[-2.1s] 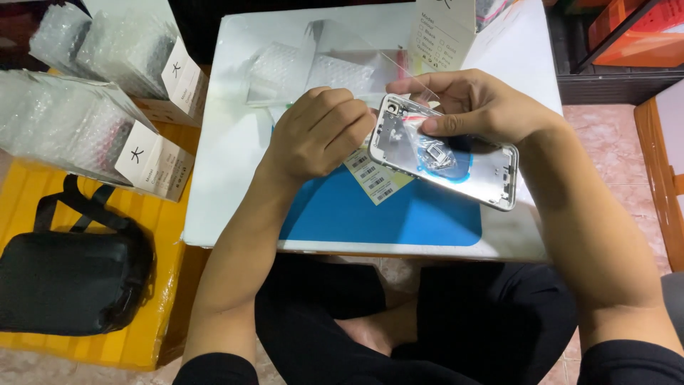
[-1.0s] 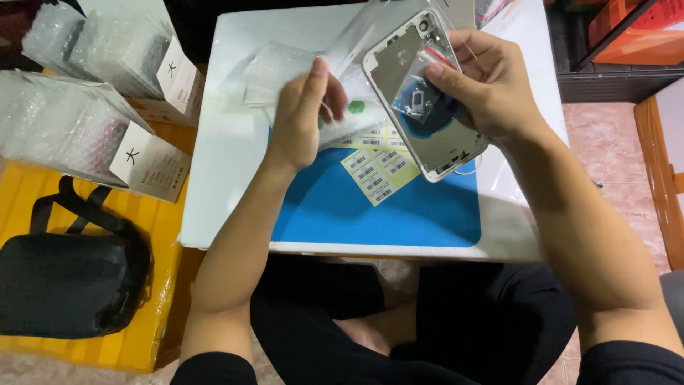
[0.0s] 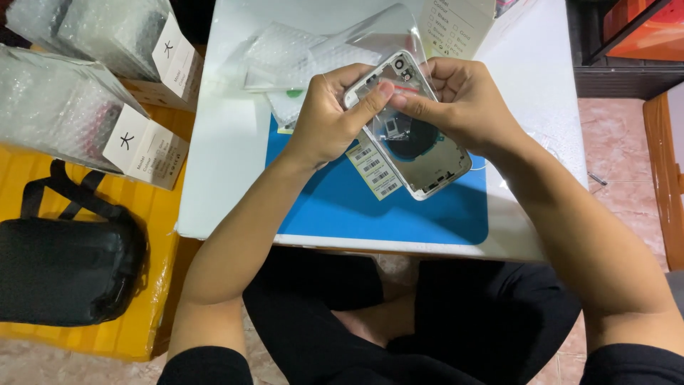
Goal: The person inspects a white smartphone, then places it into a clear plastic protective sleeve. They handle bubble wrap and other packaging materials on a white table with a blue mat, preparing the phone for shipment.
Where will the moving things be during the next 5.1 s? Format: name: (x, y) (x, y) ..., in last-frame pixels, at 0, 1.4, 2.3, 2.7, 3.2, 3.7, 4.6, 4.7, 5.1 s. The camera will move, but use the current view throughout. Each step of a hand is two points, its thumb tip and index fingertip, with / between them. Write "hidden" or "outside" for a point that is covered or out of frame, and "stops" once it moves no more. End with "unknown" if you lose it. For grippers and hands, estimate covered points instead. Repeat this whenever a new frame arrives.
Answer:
white smartphone housing: (407, 126) (355, 65) (354, 55) (354, 45) (358, 41) (343, 57) (344, 60) (344, 59) (364, 73)
clear plastic sleeve: (379, 70) (347, 58) (352, 57) (354, 49) (358, 46) (343, 57) (341, 58) (339, 57) (352, 62)
small zip bag of phone parts: (398, 115) (332, 47) (336, 38) (339, 27) (343, 19) (326, 42) (324, 45) (327, 46) (356, 60)
left hand: (391, 86)/(401, 78) (339, 50)/(340, 38) (388, 87)/(389, 75) (394, 93)/(405, 91) (380, 83)/(376, 61) (302, 34)/(309, 20) (292, 42)/(303, 28) (297, 40)/(290, 24) (329, 51)/(328, 31)
right hand: (395, 102)/(398, 94) (435, 132)/(422, 12) (410, 107)/(404, 57) (410, 102)/(418, 74) (411, 99)/(422, 56) (407, 112)/(402, 80) (418, 82)/(415, 72) (424, 80)/(420, 75) (397, 99)/(400, 85)

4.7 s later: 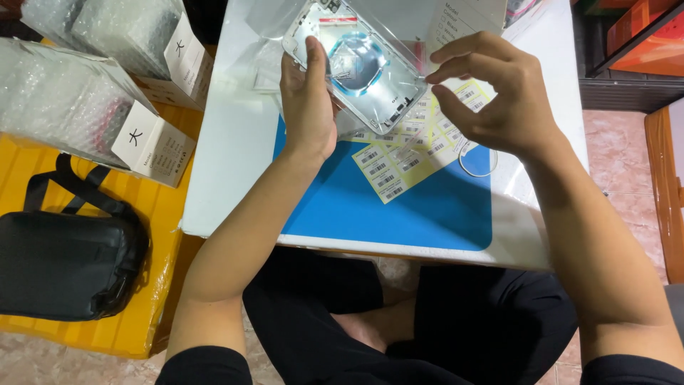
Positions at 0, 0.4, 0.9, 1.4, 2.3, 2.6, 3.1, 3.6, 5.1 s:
white smartphone housing: (355, 64) (375, 78) (368, 72) (367, 62) (364, 71) (365, 69) (374, 77) (386, 79) (399, 77)
clear plastic sleeve: (351, 62) (363, 67) (361, 66) (362, 62) (360, 67) (361, 64) (371, 73) (384, 79) (399, 77)
small zip bag of phone parts: (339, 50) (368, 65) (353, 57) (354, 46) (352, 54) (352, 54) (364, 61) (372, 67) hidden
left hand: (311, 43)/(303, 28) (342, 56)/(340, 36) (329, 49)/(323, 39) (341, 48)/(340, 37) (332, 48)/(335, 43) (350, 55)/(341, 37) (358, 58)/(353, 47) (355, 61)/(370, 65) (390, 85)/(389, 74)
right hand: (434, 87)/(431, 82) (407, 104)/(410, 91) (418, 127)/(407, 93) (411, 121)/(415, 93) (431, 97)/(431, 93) (416, 125)/(416, 67) (424, 101)/(412, 58) (437, 88)/(424, 85) (426, 144)/(421, 71)

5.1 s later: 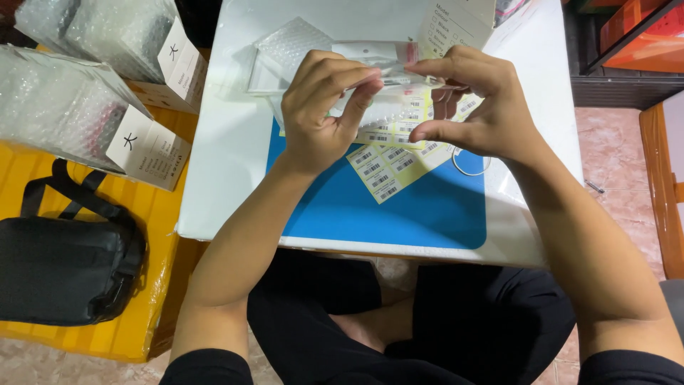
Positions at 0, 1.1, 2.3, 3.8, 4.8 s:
white smartphone housing: (387, 78) (393, 92) (401, 109) (397, 89) (390, 33)
clear plastic sleeve: (387, 78) (391, 92) (401, 103) (399, 83) (389, 57)
left hand: (378, 86)/(376, 75) (378, 125)/(369, 112) (367, 97)/(367, 94) (343, 89)/(358, 83) (300, 82)/(352, 107)
right hand: (416, 144)/(410, 71) (435, 109)/(442, 106) (437, 93)/(444, 92) (449, 91)/(434, 78) (429, 119)/(432, 98)

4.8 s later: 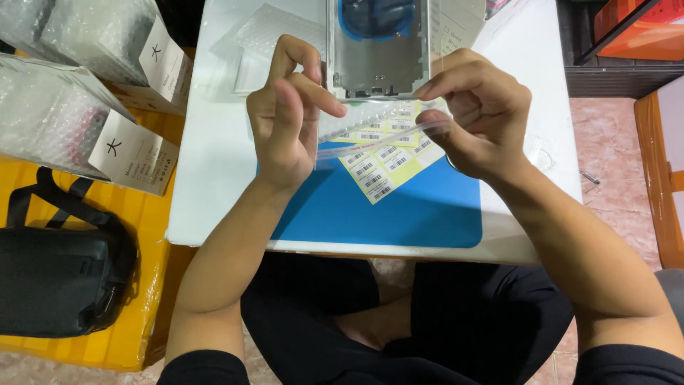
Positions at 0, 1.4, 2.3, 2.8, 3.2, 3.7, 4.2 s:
white smartphone housing: (378, 30) (305, 28) (302, 25) (299, 22) (305, 26) (305, 29) (294, 29)
clear plastic sleeve: (378, 56) (321, 50) (318, 45) (316, 41) (321, 48) (321, 49) (310, 50)
small zip bag of phone parts: hidden (274, 11) (272, 4) outside (278, 4) (273, 8) (260, 12)
left hand: (285, 85)/(342, 109) (317, 57)/(281, 9) (314, 55)/(282, 14) (312, 55)/(282, 14) (317, 59)/(284, 18) (317, 61)/(273, 9) (313, 64)/(264, 18)
right hand: (423, 119)/(425, 97) (408, 118)/(407, 53) (398, 115)/(401, 104) (401, 118)/(399, 97) (399, 104)/(418, 102) (393, 101)/(413, 105) (434, 116)/(398, 95)

